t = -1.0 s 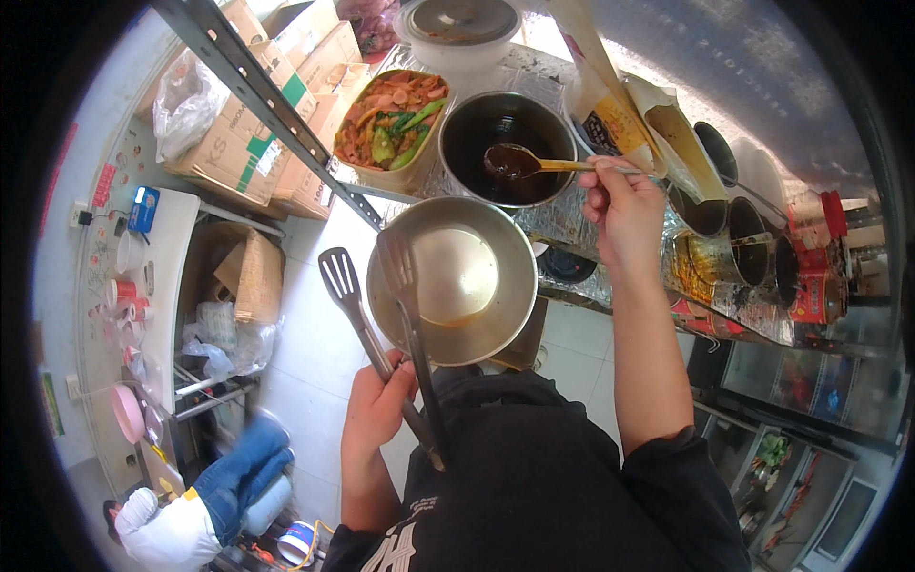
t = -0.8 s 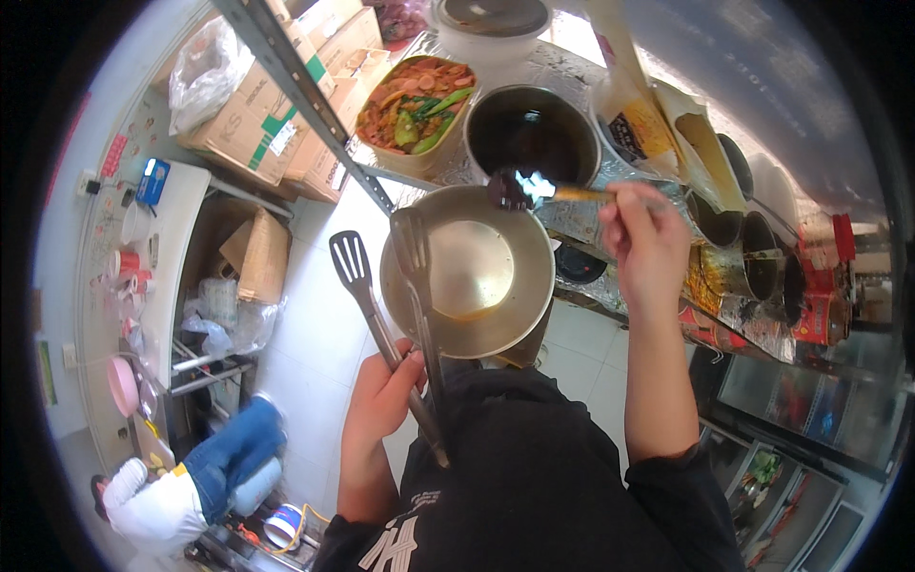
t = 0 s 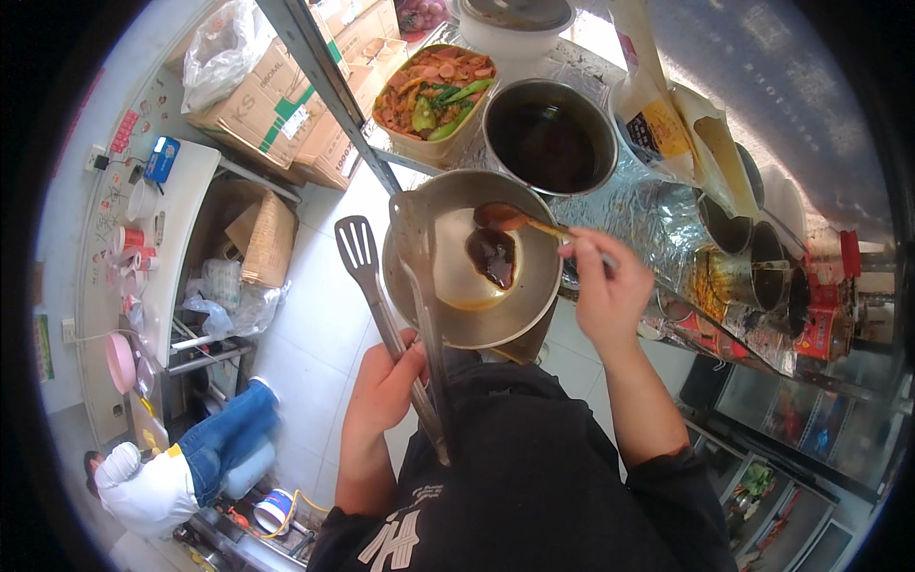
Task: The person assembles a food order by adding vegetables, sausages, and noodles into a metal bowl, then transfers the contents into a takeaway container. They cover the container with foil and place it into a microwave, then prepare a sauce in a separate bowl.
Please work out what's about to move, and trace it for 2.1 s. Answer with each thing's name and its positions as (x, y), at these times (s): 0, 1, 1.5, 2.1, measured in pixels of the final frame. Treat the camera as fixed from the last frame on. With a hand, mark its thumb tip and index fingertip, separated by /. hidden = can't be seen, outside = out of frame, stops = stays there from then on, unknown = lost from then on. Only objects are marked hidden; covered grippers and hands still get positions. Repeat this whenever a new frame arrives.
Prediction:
long metal sauce spoon: (538, 225) (526, 272) (516, 286) (533, 257)
right hand: (581, 240)/(570, 229) (564, 257)/(557, 258) (544, 277)/(540, 281) (564, 267)/(560, 270)

